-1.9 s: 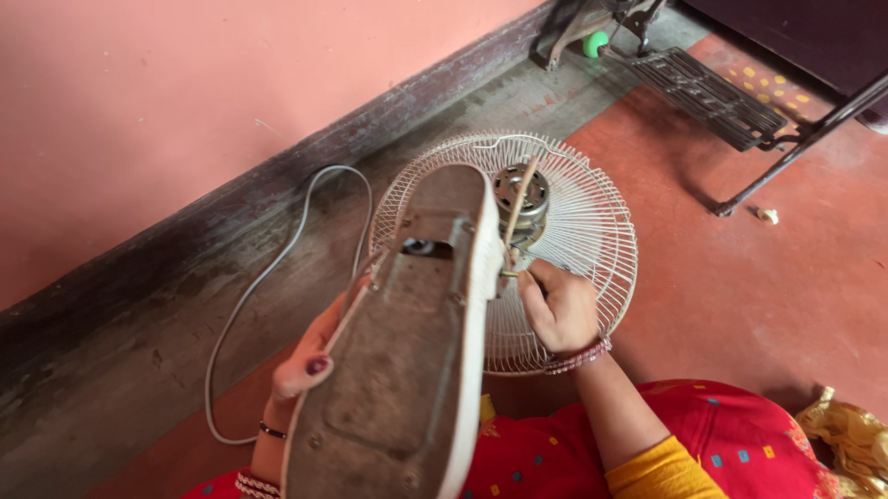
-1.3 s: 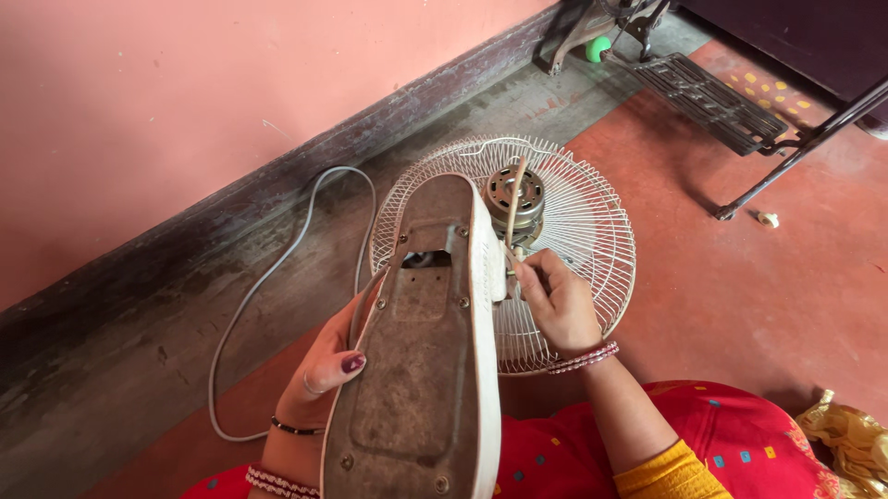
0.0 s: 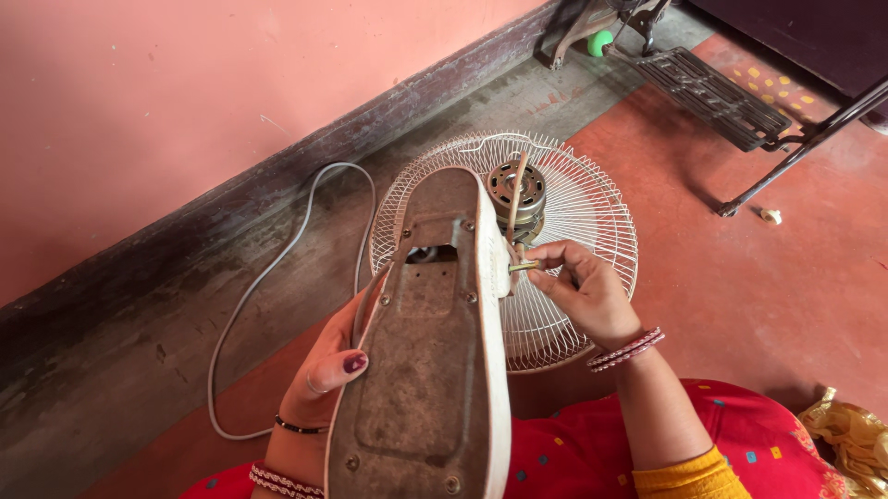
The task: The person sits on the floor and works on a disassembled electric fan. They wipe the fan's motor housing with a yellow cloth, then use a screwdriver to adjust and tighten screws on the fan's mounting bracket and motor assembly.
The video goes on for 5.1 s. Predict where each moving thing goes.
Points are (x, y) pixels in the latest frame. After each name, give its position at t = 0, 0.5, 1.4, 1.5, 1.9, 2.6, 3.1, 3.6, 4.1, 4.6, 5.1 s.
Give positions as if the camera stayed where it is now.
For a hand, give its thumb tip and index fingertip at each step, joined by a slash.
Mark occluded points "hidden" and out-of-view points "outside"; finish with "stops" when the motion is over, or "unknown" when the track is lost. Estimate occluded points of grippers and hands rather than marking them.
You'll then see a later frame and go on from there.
white electric fan with stand: (468, 284) (471, 284) (547, 299) (547, 299) (535, 293) (531, 291) stops
long metal bolt: (524, 265) (560, 251) (669, 339) (633, 331) (542, 281) (538, 283) stops
left hand: (362, 355)/(388, 277) (378, 354)/(399, 270) (575, 397)/(596, 369) (555, 377)/(570, 355) (496, 308)/(533, 300) (463, 303)/(537, 289) (461, 305)/(534, 290) (453, 287)/(534, 275) stops
right hand: (534, 279)/(531, 260) (580, 262)/(581, 248) (701, 324)/(682, 315) (668, 318)/(657, 302) (548, 271)/(555, 250) (544, 282)/(533, 262) (536, 274)/(531, 258) (543, 276)/(533, 263) (526, 274)/(535, 264) (546, 276)/(537, 260) (544, 279)/(534, 260)

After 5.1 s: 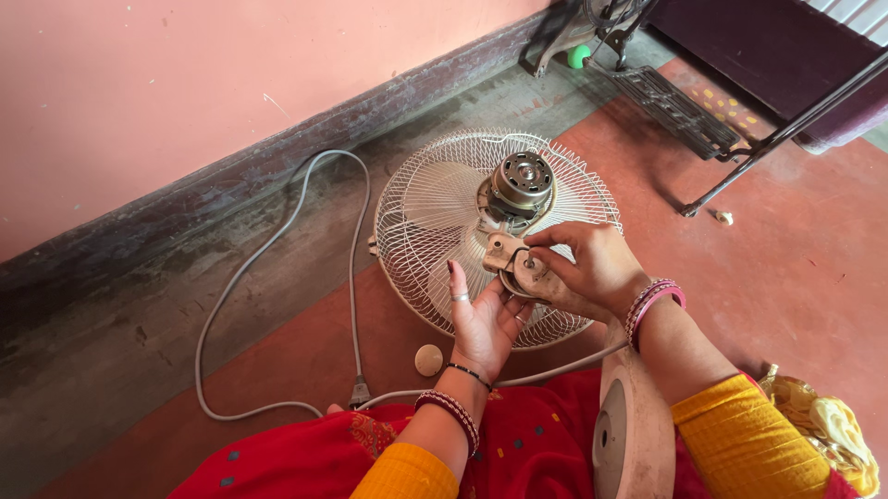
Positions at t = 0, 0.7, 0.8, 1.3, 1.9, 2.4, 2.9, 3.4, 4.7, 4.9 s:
right hand: (539, 257)/(530, 240) (538, 257)/(531, 242) (537, 259)/(534, 245) (515, 258)/(549, 255) (551, 264)/(542, 238) (523, 249)/(555, 235) (529, 261)/(548, 240) (526, 259)/(554, 250) (532, 263)/(542, 247) (527, 262)/(553, 255)

